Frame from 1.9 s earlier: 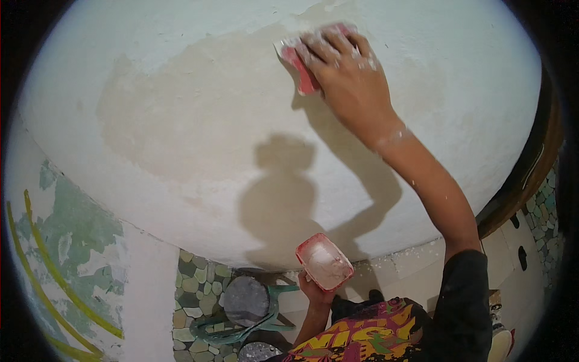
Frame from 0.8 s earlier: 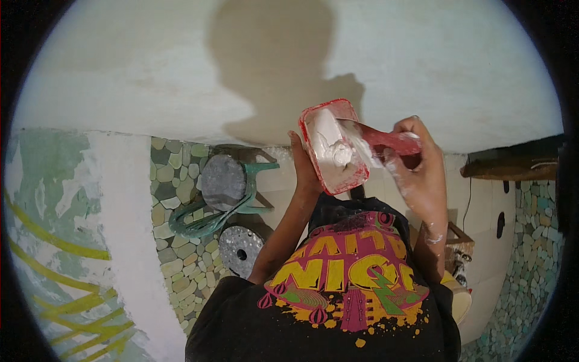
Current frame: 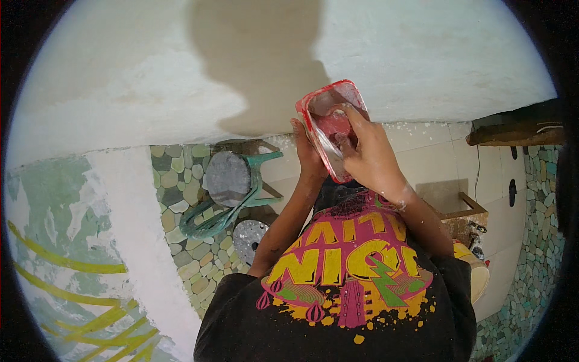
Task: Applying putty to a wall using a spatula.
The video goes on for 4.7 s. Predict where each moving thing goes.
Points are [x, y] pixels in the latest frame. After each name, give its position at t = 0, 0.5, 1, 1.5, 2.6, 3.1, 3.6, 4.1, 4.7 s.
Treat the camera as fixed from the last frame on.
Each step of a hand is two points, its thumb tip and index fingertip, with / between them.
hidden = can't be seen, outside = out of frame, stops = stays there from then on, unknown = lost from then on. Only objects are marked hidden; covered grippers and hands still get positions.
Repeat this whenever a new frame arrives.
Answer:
red plastic putty spatula: [333, 129] [347, 136] [370, 133] [387, 114] [428, 17] hidden outside hidden hidden
red rectangular putty container: [335, 127] [335, 140] [330, 133] [341, 124] [327, 138] [325, 137] [323, 139] [330, 142] [328, 141]
left hand: [289, 121]/[320, 99] [286, 127]/[319, 106] [306, 120]/[334, 102] [317, 113]/[345, 101] [308, 127]/[333, 122] [306, 129]/[330, 123] [302, 130]/[326, 124] [308, 134]/[330, 127] [309, 130]/[331, 124]
right hand: [346, 143]/[338, 107] [352, 142]/[350, 116] [381, 143]/[376, 130] [396, 125]/[396, 115] [426, 35]/[428, 7] unknown

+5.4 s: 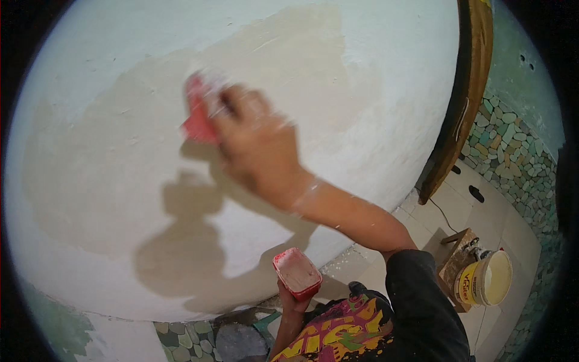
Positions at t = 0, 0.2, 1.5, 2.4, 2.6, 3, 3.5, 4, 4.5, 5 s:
red plastic putty spatula: [203, 107] [207, 115] [345, 74] [312, 132] [231, 210] [324, 110] [221, 176] [198, 180] [281, 116] [284, 125]
right hand: [231, 125]/[215, 89] [224, 134]/[214, 100] [334, 91]/[335, 79] [306, 143]/[305, 125] [248, 214]/[237, 202] [316, 129]/[313, 119] [237, 187]/[227, 169] [218, 190]/[209, 170] [286, 137]/[273, 110] [280, 139]/[276, 128]

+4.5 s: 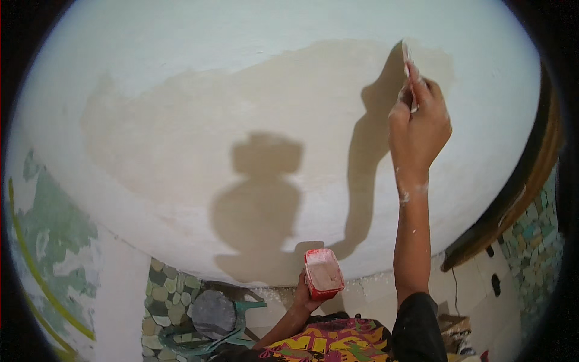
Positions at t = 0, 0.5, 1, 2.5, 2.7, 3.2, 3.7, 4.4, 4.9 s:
red plastic putty spatula: [411, 74] [416, 80] [358, 92] [445, 117] [465, 95] [349, 150] [431, 137] [418, 169] [440, 236]
right hand: [407, 99]/[405, 65] [409, 90]/[403, 83] [375, 113]/[366, 80] [446, 143]/[445, 116] [455, 108]/[453, 98] [369, 173]/[350, 131] [418, 155]/[425, 128] [414, 182]/[416, 166] [446, 241]/[445, 235]

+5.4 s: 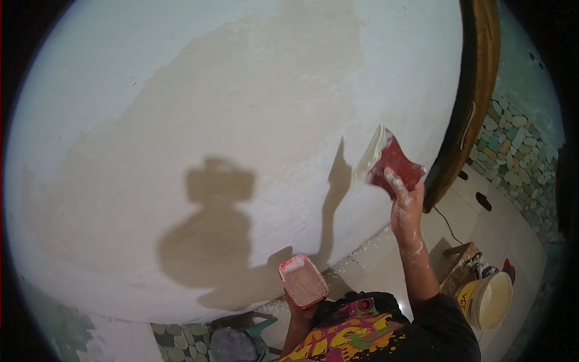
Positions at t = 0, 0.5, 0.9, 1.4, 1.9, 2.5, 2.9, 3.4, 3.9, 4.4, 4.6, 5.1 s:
red plastic putty spatula: [389, 165] [281, 56] [357, 149] [265, 71] [318, 30] [306, 129] [329, 111] [370, 120] [294, 155] [335, 103] [335, 165] [345, 130]
red rectangular putty container: [303, 281] [301, 279] [302, 282] [305, 283] [328, 273] [331, 272] [333, 267] [337, 262] [338, 266] [332, 262] [334, 262] [331, 266]
left hand: [284, 284]/[302, 272] [282, 282]/[297, 268] [281, 281]/[299, 269] [285, 287]/[300, 272] [306, 275]/[323, 259] [311, 276]/[326, 259] [314, 273]/[327, 257] [316, 268]/[331, 250] [315, 273]/[329, 254] stops
right hand: [388, 174]/[387, 160] [292, 82]/[271, 52] [356, 158]/[348, 136] [276, 94]/[254, 63] [320, 57]/[307, 33] [321, 141]/[293, 112] [335, 134]/[324, 103] [373, 141]/[365, 106] [304, 169]/[283, 142] [342, 130]/[325, 102] [346, 180]/[324, 161] [347, 148]/[338, 126]

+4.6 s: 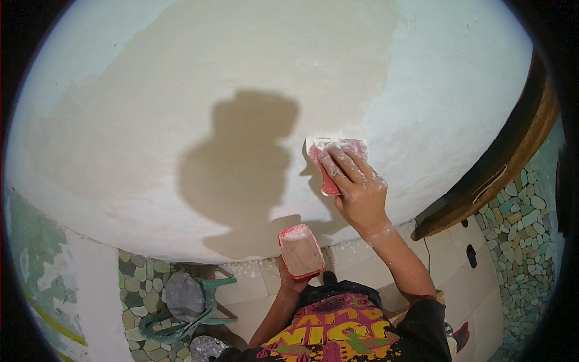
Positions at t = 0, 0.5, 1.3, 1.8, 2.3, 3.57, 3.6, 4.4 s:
red plastic putty spatula: [333, 160] [357, 128] [400, 119] [315, 145] [367, 141] [345, 157] [346, 153] [380, 150]
red rectangular putty container: [301, 252] [297, 255] [294, 249] [290, 250] [292, 253] [284, 251] [284, 251] [272, 249]
left hand: [279, 251]/[298, 239] [279, 254]/[297, 243] [274, 248]/[292, 238] [271, 249]/[289, 238] [275, 251]/[291, 240] [264, 248]/[282, 238] [264, 248]/[283, 238] [252, 242]/[271, 235]
right hand: [339, 180]/[322, 151] [352, 148]/[350, 121] [403, 136]/[401, 104] [326, 163]/[321, 131] [369, 158]/[370, 126] [337, 174]/[331, 155] [338, 170]/[332, 152] [377, 161]/[379, 139]

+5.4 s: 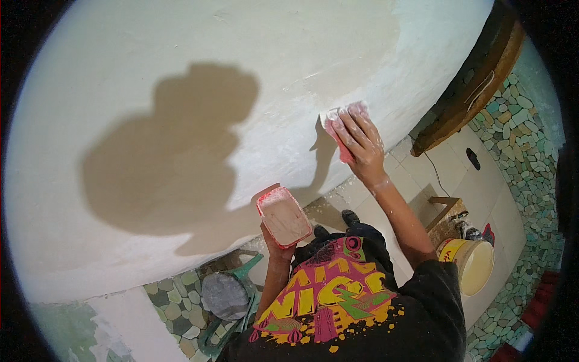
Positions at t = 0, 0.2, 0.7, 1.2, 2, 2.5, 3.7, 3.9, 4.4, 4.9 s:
red plastic putty spatula: [344, 129] [375, 116] [291, 133] [361, 89] [319, 129] [321, 148] [349, 98] [294, 130] [305, 127] [294, 113]
red rectangular putty container: [283, 216] [284, 215] [275, 215] [273, 220] [270, 230] [263, 234] [262, 234] [263, 230] [271, 227] [272, 229]
left hand: [264, 219]/[278, 205] [264, 216]/[278, 203] [256, 217]/[270, 203] [254, 225]/[266, 209] [249, 233]/[262, 218] [244, 239]/[256, 223] [242, 240]/[255, 224] [243, 235]/[256, 219] [250, 231]/[263, 216] [249, 233]/[262, 217]
right hand: [342, 138]/[334, 122] [371, 124]/[369, 100] [308, 151]/[298, 119] [357, 108]/[351, 79] [318, 144]/[312, 120] [324, 155]/[319, 137] [345, 111]/[343, 85] [307, 140]/[293, 115] [314, 136]/[301, 113] [293, 137]/[277, 117]

